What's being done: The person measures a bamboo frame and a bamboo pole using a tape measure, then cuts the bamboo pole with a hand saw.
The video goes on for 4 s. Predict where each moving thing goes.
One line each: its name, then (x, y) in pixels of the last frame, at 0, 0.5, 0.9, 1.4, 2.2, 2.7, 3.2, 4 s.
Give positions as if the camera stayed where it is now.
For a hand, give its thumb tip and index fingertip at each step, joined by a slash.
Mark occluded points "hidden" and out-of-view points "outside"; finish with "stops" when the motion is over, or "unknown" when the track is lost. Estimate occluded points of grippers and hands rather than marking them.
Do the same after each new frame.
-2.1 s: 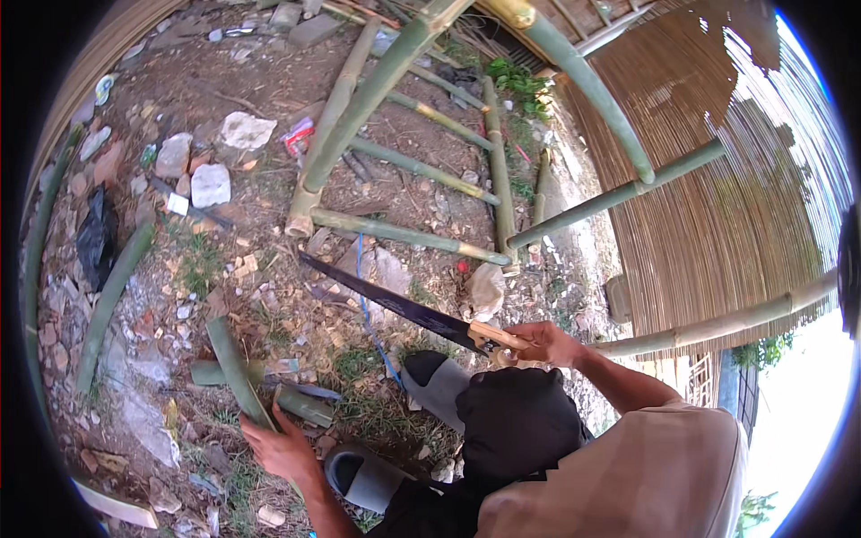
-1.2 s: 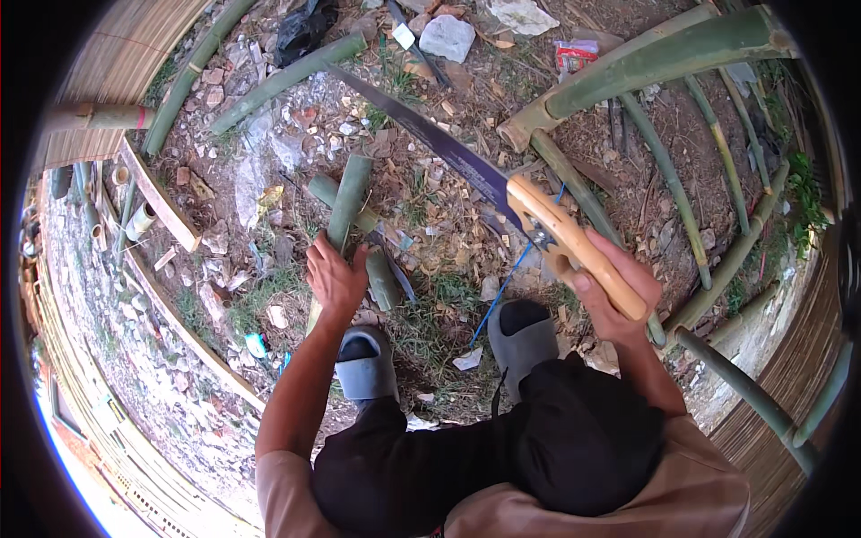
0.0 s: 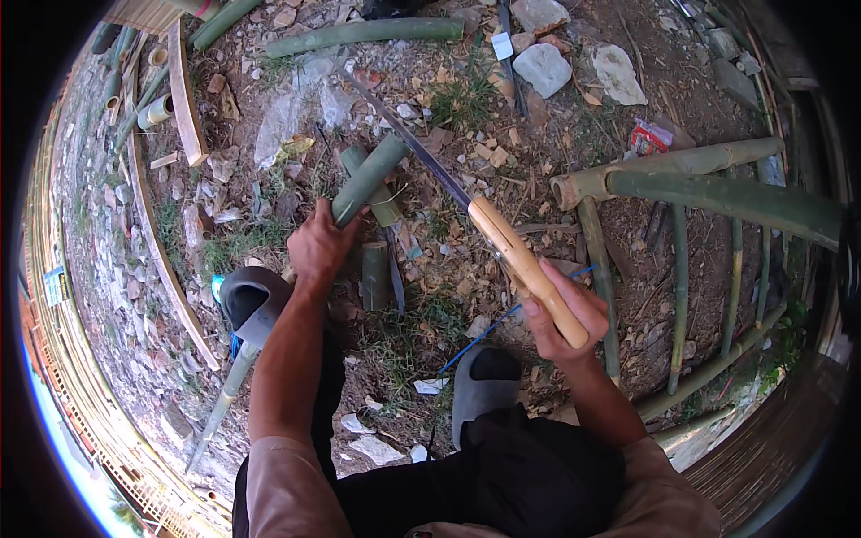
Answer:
hand saw with wooden handle: (468, 204) (495, 166) (515, 188) (473, 188) (473, 188) (473, 188) (473, 188) (556, 244)
long green bamboo pole: (361, 188) (255, 337) (362, 207) (277, 334) (259, 303) (308, 249) (336, 200) (360, 168)
left hand: (367, 212)/(328, 213) (391, 216)/(353, 197) (359, 264)/(343, 237) (229, 395)/(250, 399) (196, 346)/(206, 351) (284, 262)/(252, 226) (329, 223)/(310, 202) (363, 160)/(330, 153)
right hand: (524, 298)/(546, 257) (567, 261)/(575, 229) (539, 301)/(547, 272) (372, 251)/(332, 198) (389, 215)/(372, 187) (371, 257)/(406, 223) (406, 239)/(433, 218) (531, 347)/(543, 336)

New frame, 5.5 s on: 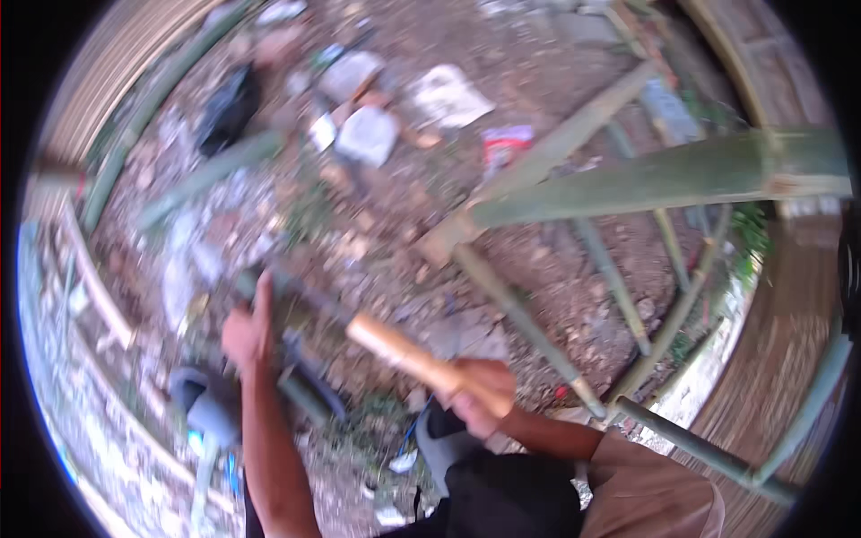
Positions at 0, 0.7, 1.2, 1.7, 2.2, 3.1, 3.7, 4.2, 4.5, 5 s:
hand saw with wooden handle: (361, 330) (364, 350) (384, 362) (388, 346) (390, 337) (344, 308) (408, 347) (370, 325) (398, 339) (340, 311)
long green bamboo pole: (256, 303) (251, 302) (254, 303) (255, 295) (257, 288) (257, 290) (262, 283) stops
left hand: (263, 281)/(248, 312) (254, 274)/(243, 313) (260, 277)/(245, 317) (264, 274)/(238, 309) (234, 287)/(224, 295) (241, 300)/(232, 297) stops
right hand: (451, 395)/(446, 391) (450, 403)/(446, 398) (487, 427)/(487, 415) (498, 415)/(492, 410) (519, 406)/(502, 406) (451, 361)/(445, 367) (523, 414)/(506, 414) (493, 387)/(476, 395) (518, 405)/(503, 413) (469, 376)/(454, 381)

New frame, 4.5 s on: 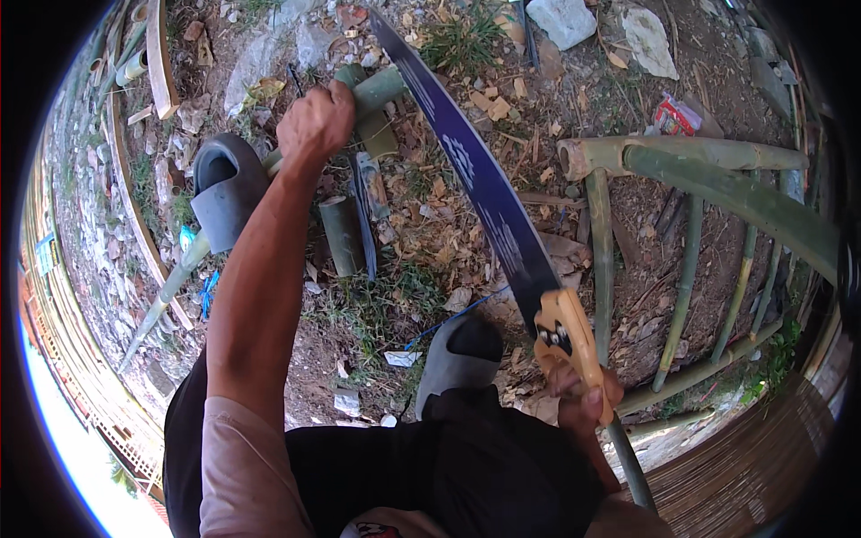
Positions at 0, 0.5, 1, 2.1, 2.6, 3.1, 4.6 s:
hand saw with wooden handle: (504, 222) (465, 153) (466, 163) (501, 216) (486, 234) (481, 238) (454, 167)
long green bamboo pole: (367, 94) (363, 94) (361, 88) (350, 94) (359, 91) (354, 103) (348, 84)
left hand: (336, 100)/(328, 94) (339, 99)/(329, 91) (336, 97)/(327, 88) (320, 90)/(308, 92) (333, 87)/(323, 92) (360, 103)/(331, 98) (342, 51)/(308, 86)
right hand: (585, 363)/(558, 363) (560, 304)/(532, 300) (548, 305)/(528, 307) (583, 387)/(560, 369) (535, 362)/(534, 352) (534, 352)/(533, 348) (489, 310)/(499, 310)

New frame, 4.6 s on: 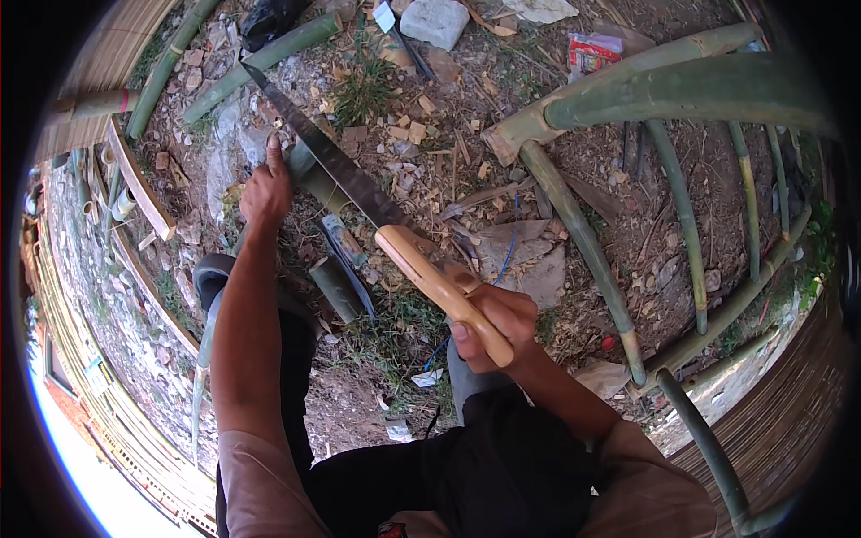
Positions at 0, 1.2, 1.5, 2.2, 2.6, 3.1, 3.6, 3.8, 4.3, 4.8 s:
hand saw with wooden handle: (377, 208) (409, 215) (397, 219) (465, 275) (436, 247) (440, 230) (397, 188) (435, 218) (403, 186) (410, 205)
left hand: (275, 140)/(268, 175) (283, 139)/(273, 170) (314, 138)/(272, 169) (317, 140)/(273, 163) (314, 138)/(270, 156) (319, 138)/(279, 157) (305, 137)/(275, 161) (273, 137)/(263, 163) (274, 139)/(259, 159) (269, 144)/(255, 162)
right hand: (452, 320)/(466, 316) (485, 308)/(483, 301) (482, 311)/(481, 306) (547, 380)/(537, 357) (530, 354)/(518, 337) (532, 336)/(522, 329) (504, 287)/(494, 291) (540, 320)/(523, 321) (513, 289)/(495, 288) (511, 298)/(499, 301)

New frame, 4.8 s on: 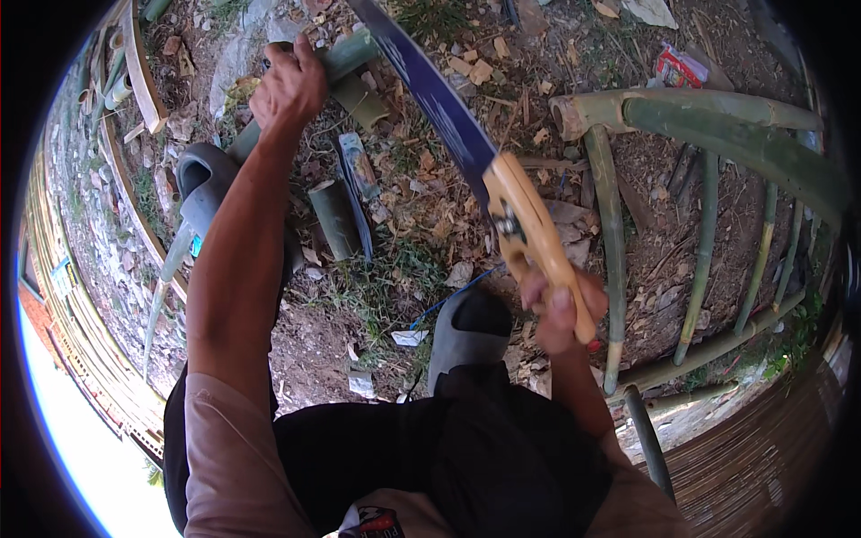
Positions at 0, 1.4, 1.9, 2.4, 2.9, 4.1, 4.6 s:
hand saw with wooden handle: (468, 148) (465, 150) (485, 201) (442, 149) (473, 199) (457, 160) (474, 201)
long green bamboo pole: (340, 59) (346, 57) (344, 57) (330, 58) (337, 61) (356, 77) (350, 65)
left hand: (311, 37)/(286, 55) (312, 36)/(289, 53) (310, 41)/(289, 56) (298, 42)/(277, 57) (299, 42)/(273, 46) (315, 55)/(297, 54) (313, 48)/(296, 46)
right hand: (553, 285)/(534, 283) (536, 288)/(523, 279) (552, 338)/(536, 327) (515, 293)/(509, 285) (533, 322)/(521, 311) (521, 301)/(509, 295) (543, 336)/(530, 325)

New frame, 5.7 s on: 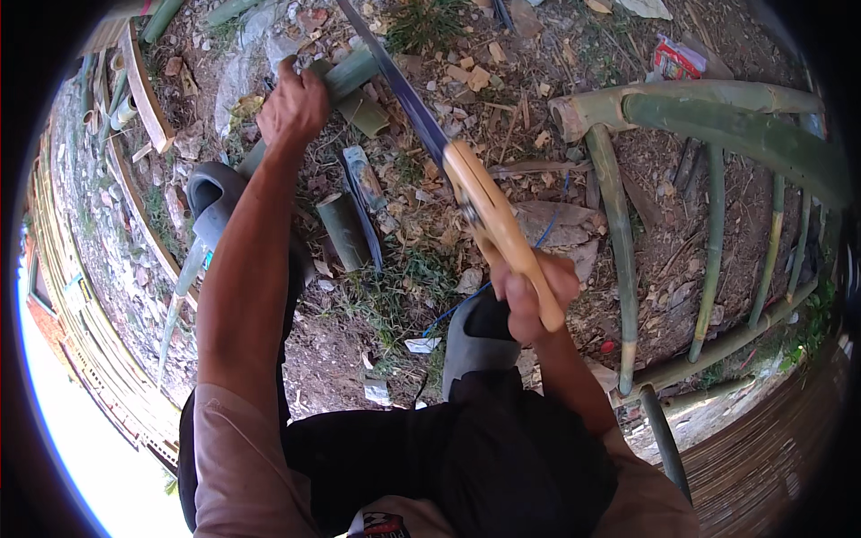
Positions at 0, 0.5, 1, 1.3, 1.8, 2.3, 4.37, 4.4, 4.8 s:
hand saw with wooden handle: (437, 141) (429, 114) (528, 145) (536, 146) (470, 177) (495, 189) (478, 171) (476, 167) (455, 126)
long green bamboo pole: (343, 77) (335, 75) (357, 99) (357, 108) (357, 92) stops
left hand: (305, 67)/(285, 61) (304, 69)/(290, 61) (354, 108)/(324, 87) (377, 121)/(326, 95) (351, 71)/(324, 98) (330, 66)/(324, 89) (372, 67)/(324, 91) (369, 66)/(324, 91) (321, 65)/(313, 98)
right hand: (506, 268)/(502, 272) (491, 238)/(491, 243) (590, 324)/(560, 293) (602, 317)/(570, 294) (551, 315)/(537, 308) (579, 337)/(566, 325) (567, 311)/(555, 300) (563, 309)/(552, 298) (535, 253)/(527, 252)

